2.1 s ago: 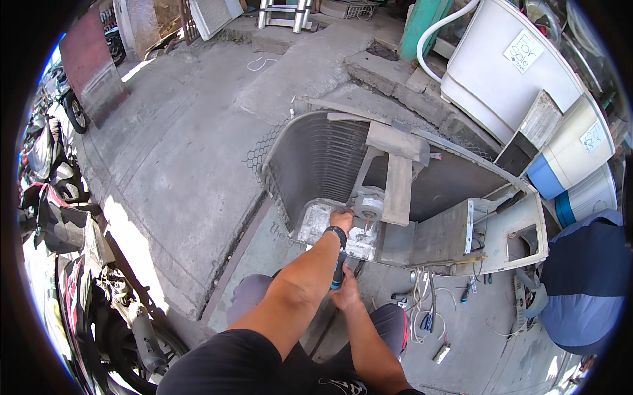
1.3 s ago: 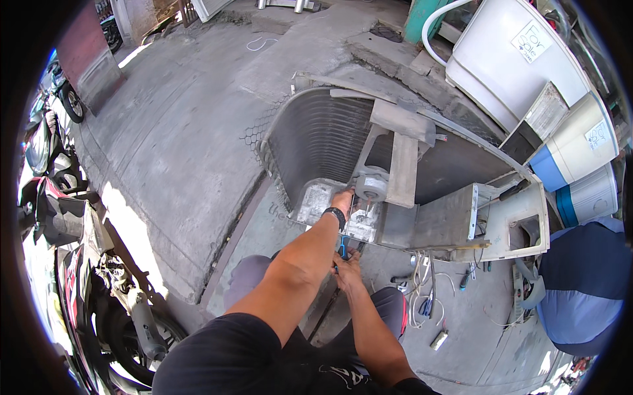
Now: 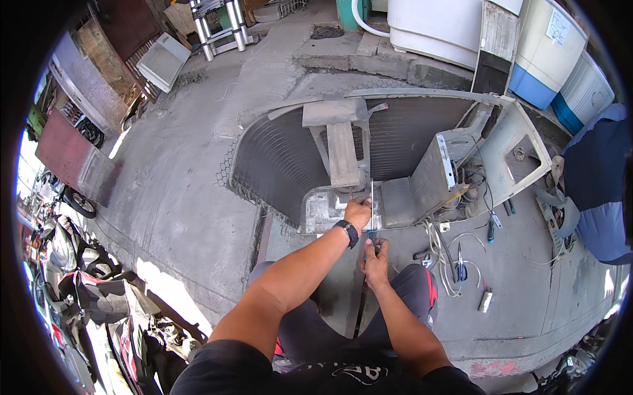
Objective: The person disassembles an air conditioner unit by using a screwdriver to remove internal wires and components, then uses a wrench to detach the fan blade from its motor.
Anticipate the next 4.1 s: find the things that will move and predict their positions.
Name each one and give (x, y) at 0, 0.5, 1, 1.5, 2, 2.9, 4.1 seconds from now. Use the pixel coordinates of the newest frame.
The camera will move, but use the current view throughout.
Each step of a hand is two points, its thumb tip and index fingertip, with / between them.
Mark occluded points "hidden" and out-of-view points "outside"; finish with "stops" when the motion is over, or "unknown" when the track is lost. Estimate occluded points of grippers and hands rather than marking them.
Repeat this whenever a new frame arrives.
right hand: (368, 240)/(373, 243) (363, 236)/(365, 237) (363, 234)/(364, 236) (364, 235)/(365, 236) (378, 232)/(369, 237) (372, 233)/(366, 236) (380, 246)/(390, 237)

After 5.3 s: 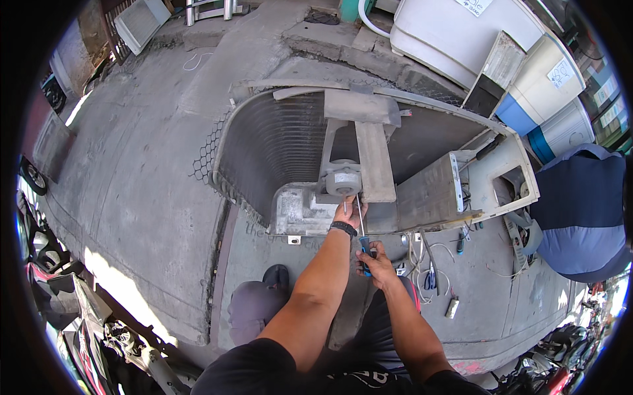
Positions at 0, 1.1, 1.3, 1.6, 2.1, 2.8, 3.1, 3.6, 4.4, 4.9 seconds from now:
blue and black screwdriver: (364, 242) (359, 240) (362, 245) (358, 242) (357, 253) (364, 258) (335, 239) (327, 232) stops
left hand: (355, 191)/(356, 190) (348, 192)/(354, 190) (349, 192)/(354, 191) (349, 193)/(351, 193) (354, 193)/(353, 195) (325, 213)/(331, 213) (313, 189)/(318, 188) (327, 177)/(323, 173) stops
right hand: (361, 251)/(367, 248) (355, 250)/(360, 250) (357, 250)/(361, 250) (353, 251)/(362, 246) (352, 229)/(367, 213) (361, 269)/(365, 262) (337, 248)/(337, 244) (327, 240)/(325, 239) (326, 241)/(320, 240) (322, 233)/(313, 239)

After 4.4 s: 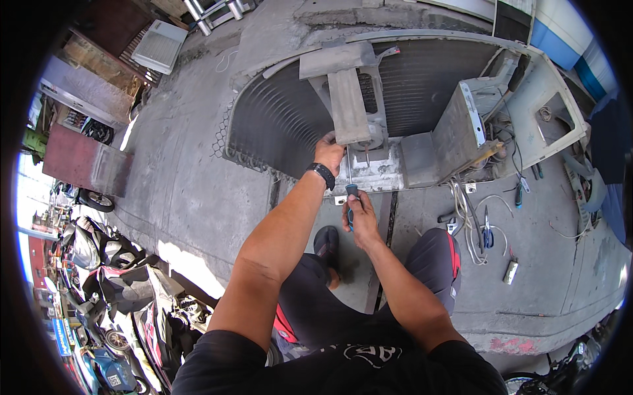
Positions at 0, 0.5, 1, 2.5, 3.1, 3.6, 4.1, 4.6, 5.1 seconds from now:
left hand: (349, 135)/(344, 131) (348, 135)/(347, 132) (340, 130)/(332, 117) (348, 137)/(347, 139) (345, 134)/(340, 134) (342, 138)/(338, 136) (346, 133)/(338, 132) stops
right hand: (351, 196)/(348, 196) (347, 188)/(343, 196) (358, 184)/(343, 198) (350, 207)/(350, 205) (344, 209)/(358, 200) (356, 204)/(351, 204) (349, 210)/(352, 206) (352, 206)/(349, 208) (354, 208)/(354, 209)

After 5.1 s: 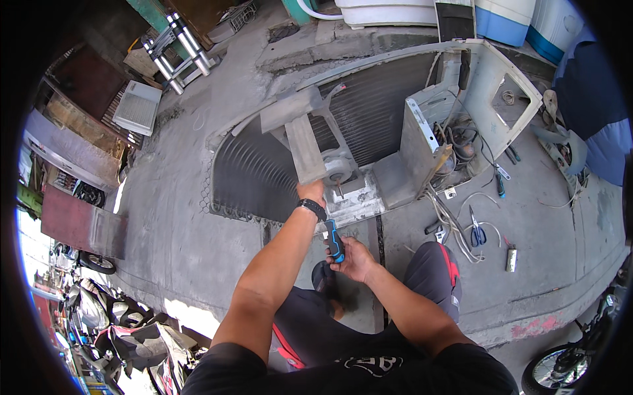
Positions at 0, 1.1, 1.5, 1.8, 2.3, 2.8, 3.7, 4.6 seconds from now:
blue and black screwdriver: (330, 225) (335, 225) (349, 224) (354, 213) stops
left hand: (318, 170)/(310, 170) (313, 167)/(301, 169) (305, 181)/(309, 185) (320, 183)/(326, 186) (333, 179)/(338, 185) (338, 182)/(339, 186) (337, 181)/(335, 186) (347, 171)/(350, 178)
right hand: (334, 240)/(336, 240) (331, 240)/(345, 227) (357, 237)/(367, 223) (359, 225)/(369, 214) (358, 222)/(365, 213) (369, 217)/(369, 212) (367, 213)/(362, 213) (361, 222)/(369, 206)

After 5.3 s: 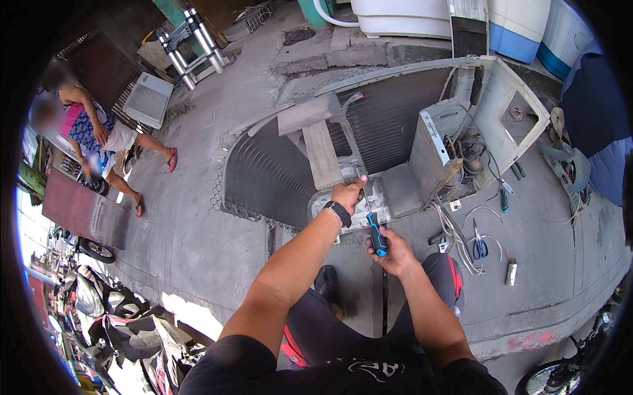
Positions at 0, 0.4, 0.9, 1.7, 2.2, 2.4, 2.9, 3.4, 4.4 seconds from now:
blue and black screwdriver: (373, 220) (376, 219) (372, 221) (385, 222) (380, 266) stops
left hand: (365, 177)/(363, 181) (364, 175)/(363, 178) (364, 174)/(366, 178) (354, 169)/(362, 174) (354, 170)/(361, 176) (348, 171)/(355, 175) (344, 170)/(355, 175) (354, 172)/(358, 178) (354, 180)/(361, 182)
right hand: (373, 233)/(373, 230) (380, 223)/(378, 228) (370, 218)/(367, 217) (367, 189)/(371, 192) (362, 168)/(366, 167) (357, 165)/(361, 164) (354, 183)/(356, 179) (365, 190)/(366, 184) (378, 206)/(363, 204)

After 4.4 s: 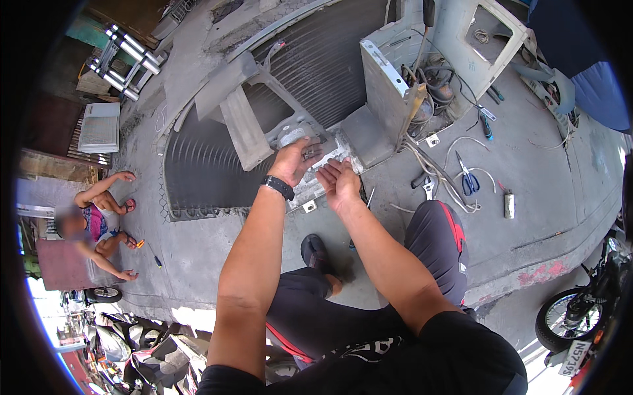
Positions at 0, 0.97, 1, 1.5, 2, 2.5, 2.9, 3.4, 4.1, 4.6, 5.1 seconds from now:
round gray fan motor: (295, 140) (302, 137) (304, 136) (299, 146) (305, 153) (310, 160) (316, 156) (312, 148) (306, 155) (302, 160) (302, 160)
left hand: (310, 138)/(319, 138) (293, 126)/(303, 134) (295, 127)/(304, 136) (303, 141)/(305, 150) (319, 158)/(298, 163) (301, 153)/(304, 154) (303, 155)/(290, 165) (291, 101)/(292, 100) (294, 80)/(299, 79) (304, 64)/(309, 67) (309, 70)/(319, 70)
right hand: (346, 159)/(330, 161) (310, 154)/(308, 156) (310, 154)/(306, 157) (315, 166)/(312, 166) (325, 173)/(325, 175) (324, 175)/(326, 172) (334, 128)/(331, 133) (281, 74)/(280, 83) (304, 66)/(298, 77) (310, 91)/(318, 83) (312, 85)/(322, 74)

